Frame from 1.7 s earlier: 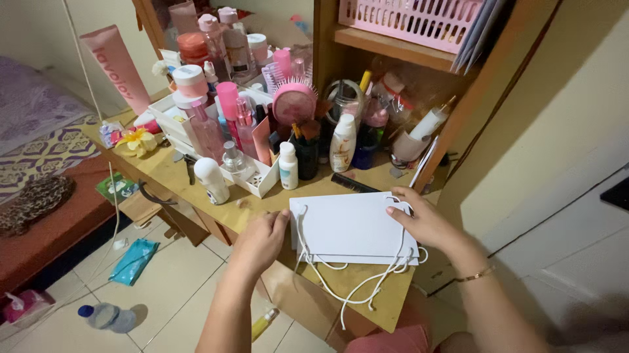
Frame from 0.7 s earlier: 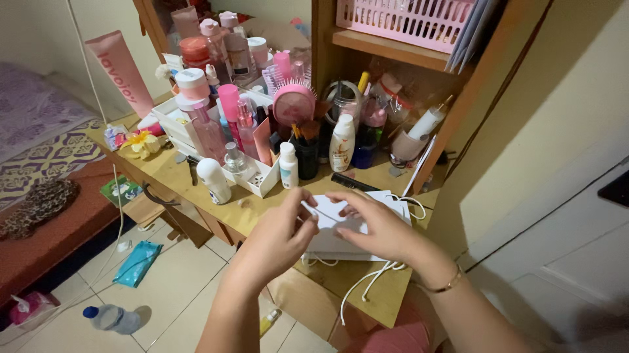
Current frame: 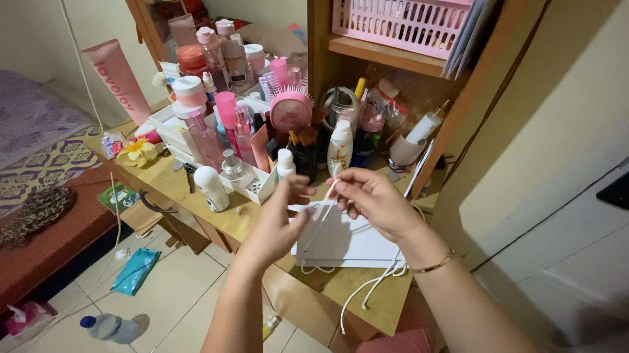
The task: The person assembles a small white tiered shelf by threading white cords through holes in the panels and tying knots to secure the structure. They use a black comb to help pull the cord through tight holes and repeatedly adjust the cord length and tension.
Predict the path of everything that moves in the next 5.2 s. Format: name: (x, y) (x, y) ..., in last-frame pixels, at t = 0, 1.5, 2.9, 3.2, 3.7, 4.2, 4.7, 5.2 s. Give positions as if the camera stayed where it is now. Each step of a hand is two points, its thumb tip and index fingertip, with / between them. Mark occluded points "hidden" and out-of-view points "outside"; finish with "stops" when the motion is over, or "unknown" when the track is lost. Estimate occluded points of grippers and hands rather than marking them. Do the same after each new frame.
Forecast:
white cord: (325, 201) (330, 155) (313, 182) (335, 200) (338, 186) (351, 188) (353, 185) (352, 178)
left hand: (310, 208)/(310, 184) (322, 205)/(318, 190) (313, 95)/(322, 94) (334, 137)/(340, 144) (346, 155)/(348, 159) (349, 165)/(354, 171) (350, 171)/(352, 173) (343, 172)/(345, 179)
right hand: (340, 186)/(330, 185) (351, 135)/(335, 111) (368, 189)/(360, 185) (366, 170)/(356, 163) (356, 167)/(357, 136) (355, 173)/(353, 159) (367, 161)/(359, 155) (365, 168)/(361, 156)

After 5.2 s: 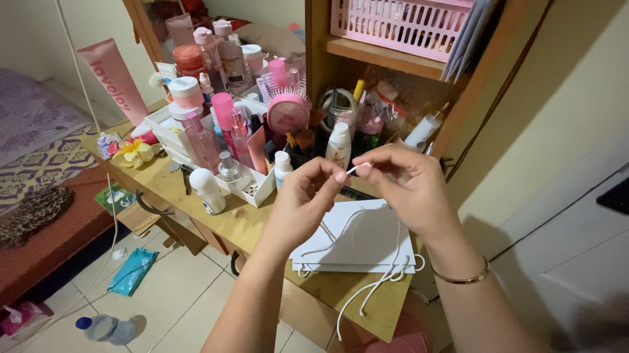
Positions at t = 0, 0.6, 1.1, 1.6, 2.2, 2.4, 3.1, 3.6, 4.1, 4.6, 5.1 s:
white cord: (350, 181) (343, 176) (356, 184) (356, 182) (362, 199) (357, 188) (359, 184) (353, 189) (352, 187) (357, 192) (358, 192)
left hand: (340, 175)/(342, 182) (320, 163)/(330, 175) (352, 186)/(354, 182) (343, 185)/(350, 185) (358, 200)/(358, 194) (355, 189)/(357, 187) (353, 185)/(353, 177) (348, 187)/(351, 186) (346, 188)/(349, 190) (348, 188)/(348, 186) (358, 201)/(359, 195)
right hand: (363, 171)/(359, 159) (361, 172)/(363, 164) (363, 183)/(363, 177) (370, 181)/(370, 179) (364, 185)/(364, 180) (365, 189)/(359, 177) (360, 191)/(365, 171) (361, 190)/(370, 173) (358, 193)/(357, 184) (364, 190)/(364, 185) (378, 185)/(379, 178)

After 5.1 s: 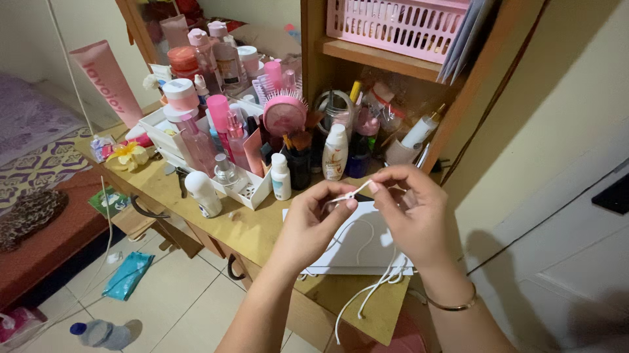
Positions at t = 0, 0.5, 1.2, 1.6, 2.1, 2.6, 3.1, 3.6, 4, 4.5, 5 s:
white cord: (354, 194) (356, 192) (328, 213) (360, 233) (361, 208) (359, 205) (342, 201) (346, 204) (346, 196) (341, 195) (341, 195)
left hand: (354, 203)/(355, 197) (348, 198)/(351, 197) (329, 187)/(335, 193) (332, 189)/(351, 189) (348, 197)/(353, 204) (357, 202)/(345, 204) (345, 192)/(322, 196) (360, 210)/(330, 212) (363, 208)/(333, 207) (351, 201)/(329, 207) (347, 200)/(323, 202)
right hand: (373, 187)/(374, 180) (385, 184)/(389, 176) (378, 250)/(366, 244) (370, 211)/(365, 193) (371, 205)/(371, 187) (376, 198)/(368, 193) (368, 202)/(368, 194) (365, 204)/(366, 198) (367, 200)/(364, 201) (363, 203)/(363, 191) (363, 203)/(357, 197)

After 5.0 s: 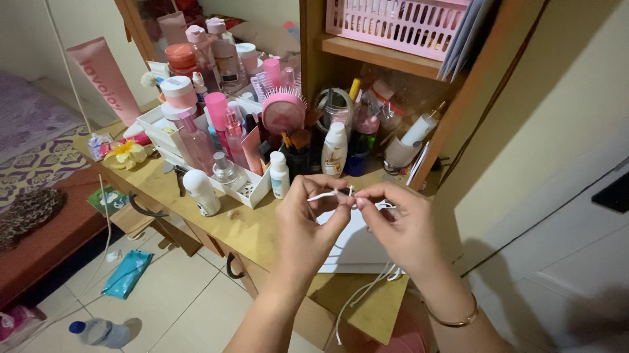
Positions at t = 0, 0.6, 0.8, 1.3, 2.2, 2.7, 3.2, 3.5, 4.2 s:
white cord: (340, 195) (347, 207) (343, 195) (345, 200) (363, 194) (354, 200) (342, 244) (305, 223) (305, 223)
white cord: (380, 278) (380, 278) (380, 278) (380, 278) (380, 278) (380, 278) (390, 255) (394, 251) (388, 198)
left hand: (346, 200)/(322, 202) (349, 200)/(328, 205) (348, 200)/(332, 197) (348, 196)/(327, 193) (359, 206)/(330, 200) (366, 203)/(333, 206) (338, 217)/(327, 204) (341, 228)/(333, 195) (365, 200)/(369, 191)
right hand: (362, 203)/(357, 197) (359, 205)/(356, 201) (361, 202)/(360, 195) (360, 202)/(355, 189) (377, 186)/(373, 185) (373, 195)/(374, 196) (388, 237)/(397, 222) (390, 228)/(393, 214) (378, 199)/(380, 193)

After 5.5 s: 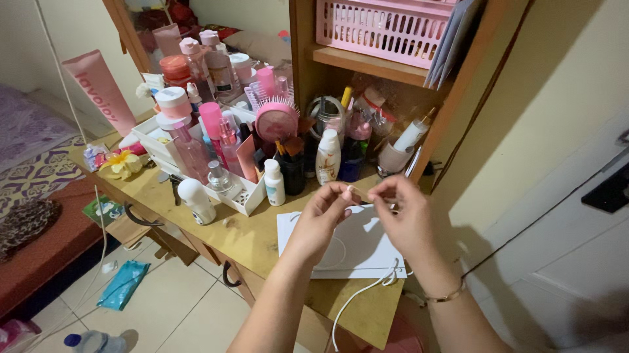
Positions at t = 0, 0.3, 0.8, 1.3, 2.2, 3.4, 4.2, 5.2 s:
white cord: (362, 196) (359, 196) (365, 201) (366, 198) (363, 203) (371, 198) (376, 197) (384, 220)
left hand: (348, 195)/(353, 196) (353, 201)/(355, 186) (364, 207)/(363, 201) (361, 203)/(355, 203) (355, 203)/(362, 201) (370, 208)/(370, 205) (369, 206)/(369, 206) (358, 198)/(364, 189)
right hand: (372, 196)/(376, 192) (363, 206)/(367, 198) (371, 196)/(378, 188) (370, 205)/(377, 187) (369, 205)/(368, 196) (382, 192)/(376, 190) (385, 193)/(383, 188) (381, 210)/(374, 204)

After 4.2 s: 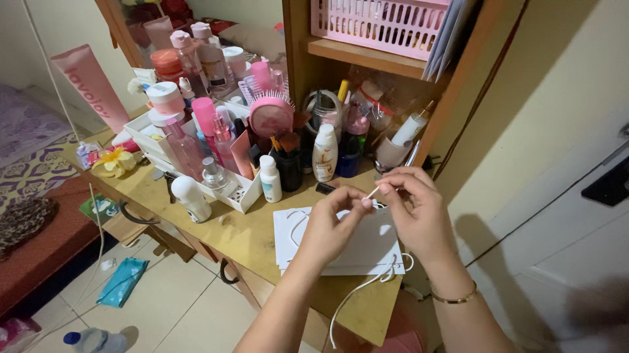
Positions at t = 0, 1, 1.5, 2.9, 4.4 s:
white cord: (372, 194) (381, 218) (366, 206) (373, 214) (369, 208)
left hand: (366, 204)/(366, 204) (355, 196)/(361, 186) (353, 204)/(357, 209) (370, 216)/(375, 210) (363, 210)/(361, 207)
right hand: (382, 190)/(380, 185) (378, 207)/(371, 202) (384, 193)/(378, 185) (374, 213)/(373, 205) (372, 210)/(378, 200)

